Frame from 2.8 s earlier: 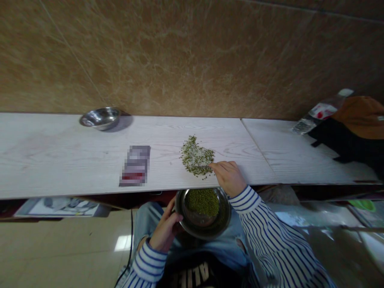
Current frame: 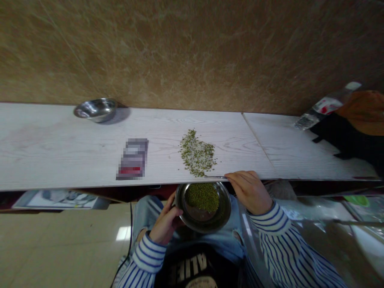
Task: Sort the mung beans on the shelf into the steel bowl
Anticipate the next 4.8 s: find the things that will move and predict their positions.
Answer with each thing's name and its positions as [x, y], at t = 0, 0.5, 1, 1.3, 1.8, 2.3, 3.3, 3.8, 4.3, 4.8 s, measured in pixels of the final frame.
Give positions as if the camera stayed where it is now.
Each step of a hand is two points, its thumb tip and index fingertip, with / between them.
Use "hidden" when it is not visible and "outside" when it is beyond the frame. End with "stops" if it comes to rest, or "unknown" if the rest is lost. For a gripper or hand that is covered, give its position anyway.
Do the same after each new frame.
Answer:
clear plastic protractor: [215, 177] [208, 170] [216, 164] [221, 168] [223, 170] [224, 175] [220, 175] [219, 173] [217, 173] [214, 174]
right hand: [231, 180]/[224, 176] [220, 171]/[214, 168] [227, 168]/[222, 164] [230, 171]/[225, 168] [236, 174]/[230, 170] [239, 180]/[233, 175] [234, 180]/[228, 175] [231, 178]/[225, 173] [229, 178]/[224, 174] [226, 177]/[221, 173]

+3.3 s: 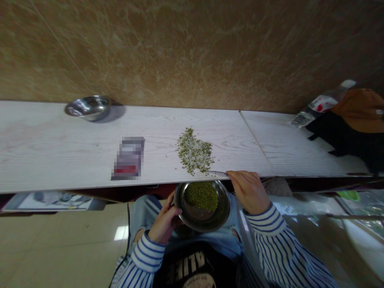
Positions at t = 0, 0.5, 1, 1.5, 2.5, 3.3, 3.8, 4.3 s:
steel bowl of mung beans: [202, 206] [201, 205] [200, 205] [199, 205] [199, 205] [194, 207] [190, 206] [190, 205]
clear plastic protractor: [218, 174] [217, 172] [215, 172] [212, 172] [210, 172] [208, 175] [205, 176] [204, 176]
left hand: [181, 210]/[179, 190] [181, 209]/[178, 190] [179, 209]/[177, 189] [178, 210]/[176, 190] [179, 210]/[176, 189] [171, 214]/[169, 192] [168, 212]/[166, 191] [169, 211]/[166, 190]
right hand: [232, 178]/[226, 174] [229, 176]/[223, 172] [227, 176]/[221, 172] [224, 176]/[219, 172] [223, 175]/[218, 171] [222, 180]/[215, 174] [219, 180]/[212, 176] [217, 180]/[211, 175]

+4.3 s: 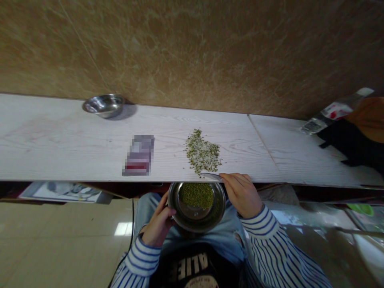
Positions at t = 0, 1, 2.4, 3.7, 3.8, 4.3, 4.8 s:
clear plastic protractor: [211, 177] [213, 180] [229, 174] [208, 133] [208, 125] [197, 128] [199, 139]
left hand: [175, 209]/[172, 189] [171, 217]/[168, 194] unknown
right hand: [225, 182]/[218, 176] [227, 186]/[221, 180] [238, 180]/[235, 169] [216, 134]/[213, 131] [216, 125]/[213, 123] [205, 126]/[202, 127] [207, 139]/[204, 139]

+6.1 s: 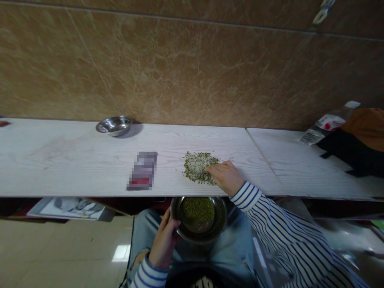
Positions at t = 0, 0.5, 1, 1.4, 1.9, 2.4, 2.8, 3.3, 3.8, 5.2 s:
clear plastic protractor: [202, 170] [203, 174] [204, 174] [209, 182] [210, 185] [210, 185] [209, 186] [202, 182] [199, 192] [215, 188]
left hand: [178, 219]/[174, 203] [180, 220]/[176, 204] [180, 221]/[176, 203] [179, 222]/[176, 205] [179, 221]/[176, 204] [180, 221]/[177, 204] [179, 221]/[176, 204] [178, 222]/[174, 204] [178, 219]/[174, 202] [186, 220]/[182, 203]
right hand: [212, 173]/[206, 173] [213, 176]/[206, 175] [215, 177]/[209, 175] [220, 186]/[215, 182] [222, 188]/[216, 184] [222, 189]/[217, 186] [220, 189]/[215, 185] [214, 187]/[209, 184] [213, 194]/[206, 191] [227, 190]/[223, 188]

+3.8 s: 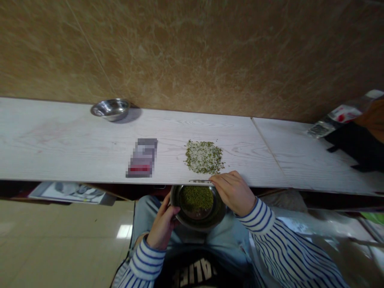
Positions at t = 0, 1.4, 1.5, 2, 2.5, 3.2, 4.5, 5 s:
steel bowl of mung beans: [198, 207] [206, 209] [206, 209] [205, 208] [206, 208] [209, 208] [213, 209] [215, 210]
clear plastic protractor: [201, 182] [218, 178] [212, 176] [204, 162] [210, 157] [230, 147] [233, 155] [231, 156]
left hand: [179, 207]/[175, 190] [187, 208]/[183, 191] [187, 208]/[183, 192] [185, 208]/[181, 192] [186, 205]/[182, 190] [190, 208]/[185, 191] [193, 209]/[189, 192] [194, 211]/[190, 193]
right hand: [215, 183]/[209, 180] [230, 181]/[226, 179] [225, 179]/[220, 177] [214, 162]/[211, 159] [220, 158]/[217, 155] [239, 149]/[237, 147] [243, 158]/[241, 155] [241, 159]/[239, 156]

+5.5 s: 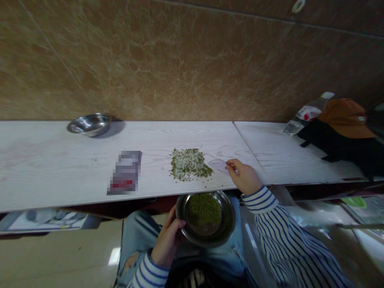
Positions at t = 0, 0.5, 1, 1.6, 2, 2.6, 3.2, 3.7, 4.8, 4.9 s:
steel bowl of mung beans: [206, 218] [207, 218] [208, 218] [208, 218] [206, 218] [205, 217] [203, 218] [203, 217] [184, 218] [184, 218]
clear plastic protractor: [218, 166] [219, 173] [227, 180] [225, 177] [223, 179] [222, 179] [218, 179] [211, 181] [180, 183] [179, 185]
left hand: [184, 221]/[181, 202] [185, 221]/[181, 202] [186, 220]/[183, 202] [186, 220]/[182, 202] [185, 221]/[182, 202] [184, 220]/[180, 201] [182, 220]/[178, 201] [181, 220]/[179, 201] [164, 221]/[162, 203] [164, 221]/[162, 204]
right hand: [228, 167]/[226, 164] [230, 176]/[227, 172] [239, 185]/[236, 181] [236, 182]/[234, 178] [234, 183]/[231, 179] [234, 183]/[231, 179] [228, 182]/[225, 179] [223, 182]/[218, 180] [187, 185]/[185, 181] [186, 186]/[184, 181]

